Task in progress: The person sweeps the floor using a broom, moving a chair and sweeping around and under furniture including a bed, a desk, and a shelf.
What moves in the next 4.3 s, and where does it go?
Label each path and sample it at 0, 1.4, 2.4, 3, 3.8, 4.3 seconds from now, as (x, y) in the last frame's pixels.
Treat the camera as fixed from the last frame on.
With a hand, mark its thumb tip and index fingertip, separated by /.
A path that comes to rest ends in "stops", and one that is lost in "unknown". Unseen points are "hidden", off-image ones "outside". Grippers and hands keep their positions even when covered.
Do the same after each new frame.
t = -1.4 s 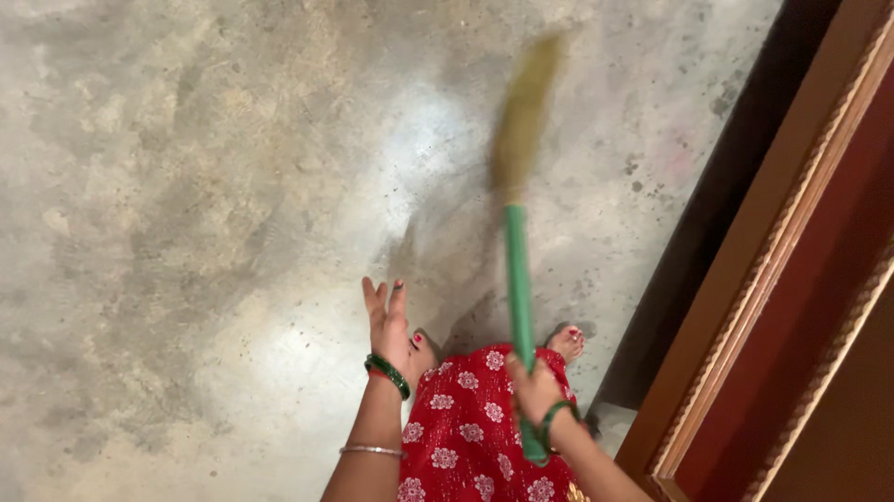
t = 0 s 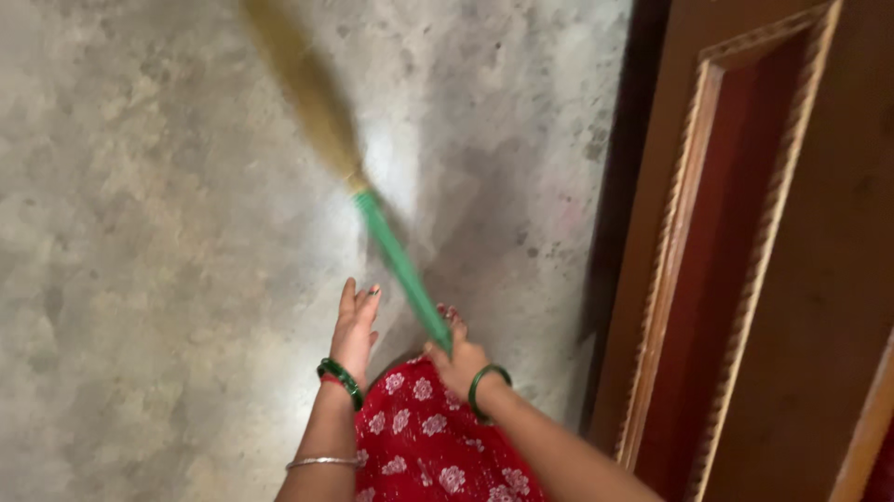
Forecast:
grass broom with green handle: (366, 202) outside outside outside outside outside
left hand: (375, 289)/(344, 280) (354, 62)/(353, 97) outside outside outside outside
right hand: (432, 341)/(457, 321) (437, 157)/(445, 187) outside outside outside outside

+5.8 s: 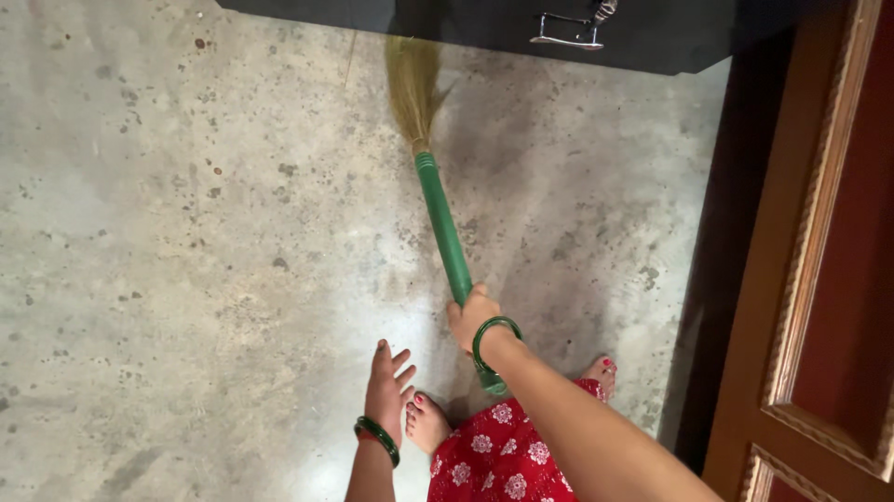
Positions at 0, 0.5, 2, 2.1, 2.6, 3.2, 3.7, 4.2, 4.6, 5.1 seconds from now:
grass broom with green handle: (426, 170) (363, 304) (388, 352) (333, 394) (355, 431) outside outside outside outside outside
left hand: (382, 344)/(386, 344) (404, 372)/(397, 367) (297, 425)/(310, 416) (282, 446)/(296, 434) outside outside outside outside outside outside
right hand: (453, 303)/(476, 302) (477, 405)/(491, 394) (469, 499)/(485, 489) outside outside outside outside outside outside outside

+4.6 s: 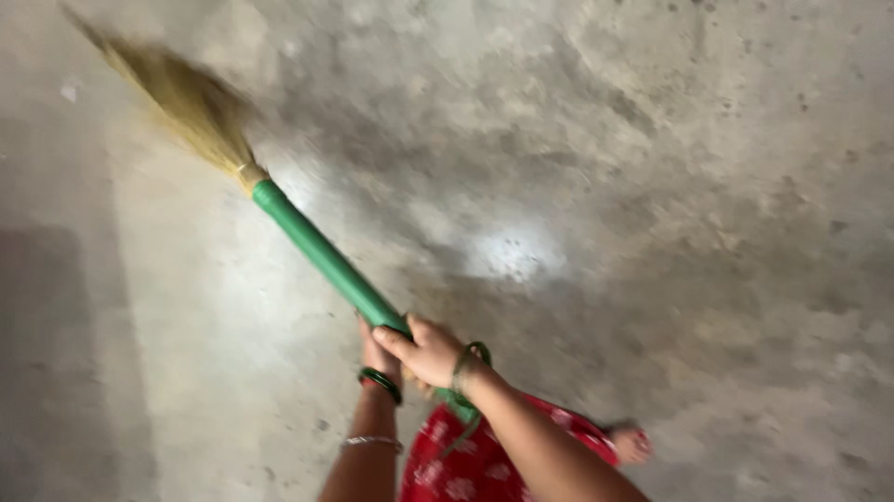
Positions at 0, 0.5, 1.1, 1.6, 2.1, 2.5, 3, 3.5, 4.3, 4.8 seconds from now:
grass broom with green handle: (267, 195) (682, 302) (446, 268) (629, 290) (447, 192) (714, 264) (694, 181) (845, 193) outside (833, 54)
left hand: (358, 314)/(370, 308) (491, 319)/(485, 318) (438, 330)/(435, 331) (463, 328)/(466, 326) (417, 301)/(425, 303) (534, 277)/(538, 286) (621, 251)/(608, 265) (714, 247)/(692, 268) (792, 161)/(758, 189) (848, 80)/(793, 120)
right hand: (374, 328)/(387, 357) (574, 392)/(571, 399) (465, 411)/(473, 404) (582, 385)/(552, 398) (464, 344)/(457, 354) (641, 334)/(616, 351) (668, 325)/(645, 327) (794, 299)/(768, 315) outside/(883, 244) (831, 181)/(802, 209)

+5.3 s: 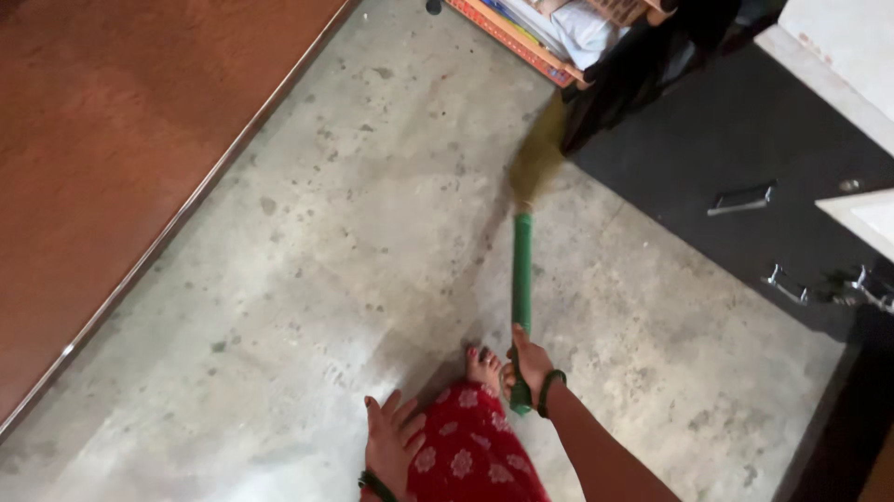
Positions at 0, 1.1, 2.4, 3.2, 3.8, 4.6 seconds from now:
grass broom with green handle: (522, 224) (418, 175) outside (212, 256) (351, 89) (174, 263)
left hand: (367, 398)/(398, 394) (411, 304)/(433, 319) (374, 176)/(391, 180) (295, 317)/(312, 297) (282, 286)/(301, 262) (221, 413)/(236, 375)
right hand: (518, 327)/(510, 359) (491, 271)/(508, 285) (443, 95)/(451, 113) (335, 248)/(346, 237) (359, 123)/(363, 130) (189, 269)/(177, 254)

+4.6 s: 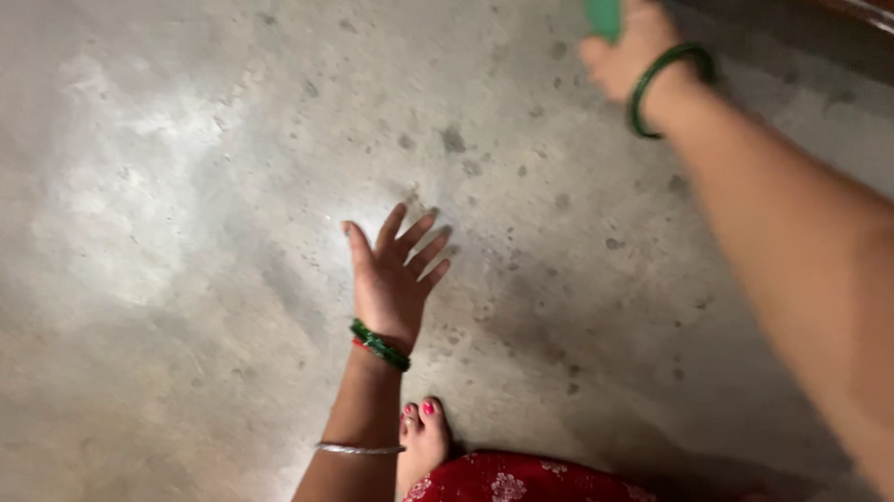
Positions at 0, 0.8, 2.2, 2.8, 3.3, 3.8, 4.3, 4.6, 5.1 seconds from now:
grass broom with green handle: (603, 14) outside (414, 496) outside outside outside outside outside outside
left hand: (344, 222)/(406, 201) (242, 361)/(321, 326) outside outside outside outside outside unknown
right hand: (596, 50)/(619, 15) (266, 255)/(319, 251) outside outside outside outside outside outside outside

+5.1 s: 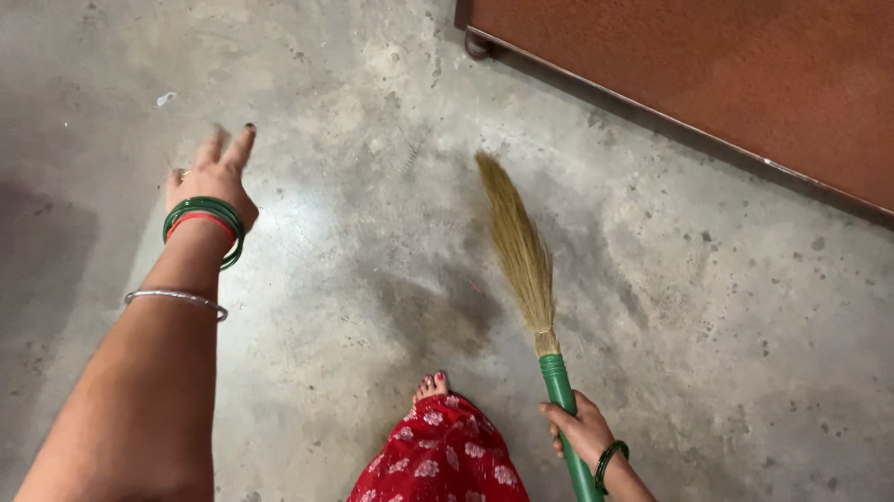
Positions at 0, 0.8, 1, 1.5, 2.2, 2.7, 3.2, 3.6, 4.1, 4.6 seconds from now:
grass broom with green handle: (550, 361) (575, 459) (453, 392) (365, 290) (442, 403) (317, 290) (487, 404) (394, 287) (599, 363) (556, 243)
left hand: (245, 194)/(248, 149) (300, 266)/(295, 254) (304, 293)/(301, 277) (200, 268)/(200, 259) (189, 288)/(150, 248) (269, 334)/(223, 303) (375, 401)/(358, 361) (358, 377)/(345, 348) (464, 361)/(447, 331) (517, 317)/(478, 293)
right hand: (542, 406)/(548, 411) outside (425, 479)/(426, 489) (363, 408)/(367, 409) (394, 489)/(393, 496) (310, 416)/(314, 422) (430, 462)/(413, 470) (369, 405)/(365, 416) (533, 407)/(512, 417) (532, 359)/(523, 373)

